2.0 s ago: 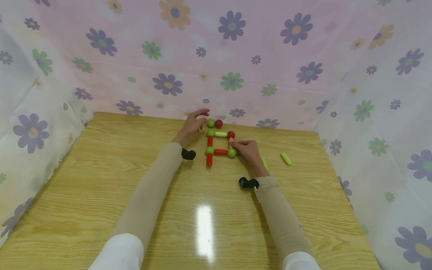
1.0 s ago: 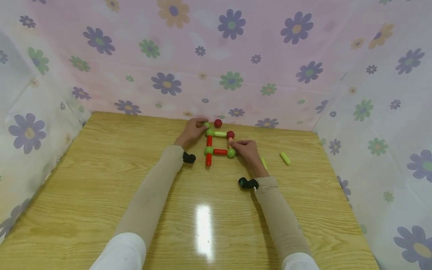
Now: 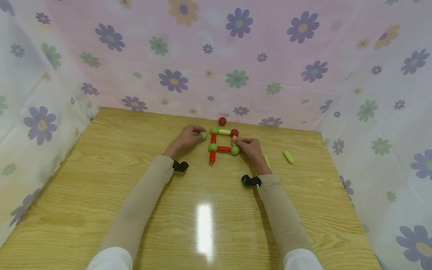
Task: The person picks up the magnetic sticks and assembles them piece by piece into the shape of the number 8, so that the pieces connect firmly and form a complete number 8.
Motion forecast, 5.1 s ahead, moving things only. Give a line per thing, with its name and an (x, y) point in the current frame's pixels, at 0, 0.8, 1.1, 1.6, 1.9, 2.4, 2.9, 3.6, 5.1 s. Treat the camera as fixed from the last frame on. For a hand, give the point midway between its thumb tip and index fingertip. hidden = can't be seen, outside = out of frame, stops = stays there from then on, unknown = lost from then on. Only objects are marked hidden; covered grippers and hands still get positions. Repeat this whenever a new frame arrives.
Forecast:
green magnetic ball: (204, 135) (203, 148) (204, 155) (202, 160) (205, 164) (208, 166) stops
left hand: (209, 134) (207, 145) (208, 153) (207, 159) (208, 163) (212, 166) stops
right hand: (239, 141) (239, 141) (239, 141) (240, 140) (239, 139) (238, 138) (238, 139) (238, 140) (267, 151)

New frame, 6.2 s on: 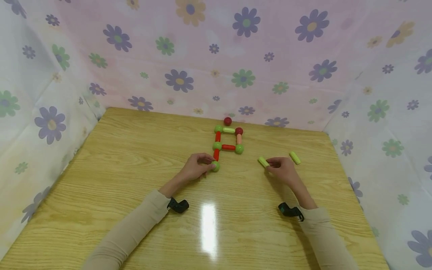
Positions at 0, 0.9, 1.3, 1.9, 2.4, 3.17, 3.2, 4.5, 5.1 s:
yellow-green magnetic stick: (264, 163) (238, 167) (233, 168) (229, 167) stops
right hand: (271, 165) (246, 168) (242, 169) (238, 168) (236, 168) (238, 163) (239, 162) (230, 118) (231, 121)

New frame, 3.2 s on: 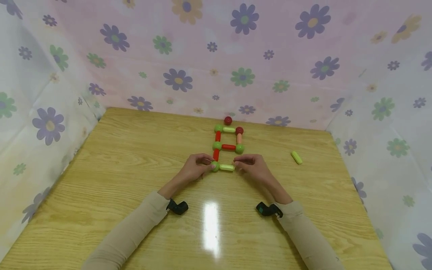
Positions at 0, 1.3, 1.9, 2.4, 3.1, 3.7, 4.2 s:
red magnetic ball: (228, 121) (228, 121) (229, 121) (232, 115) (242, 131) (242, 160) (240, 167)
right hand: (239, 162) (231, 117) (231, 120) (236, 112) (247, 129) (247, 158) (245, 164)

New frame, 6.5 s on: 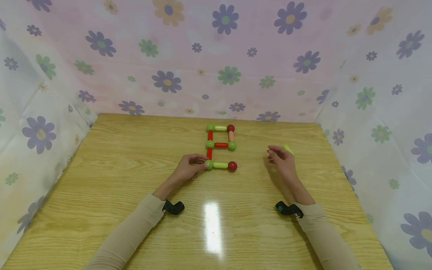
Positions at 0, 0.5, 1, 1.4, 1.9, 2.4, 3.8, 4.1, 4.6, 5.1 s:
yellow-green magnetic stick: (288, 150) (288, 150) (288, 151) (288, 150) (288, 152) (281, 153) (242, 156) (239, 155) (235, 154) (233, 154)
right hand: (273, 149) (295, 146) (294, 152) (295, 153) (295, 153) (289, 155) (246, 157) (243, 156) (239, 156) (238, 155)

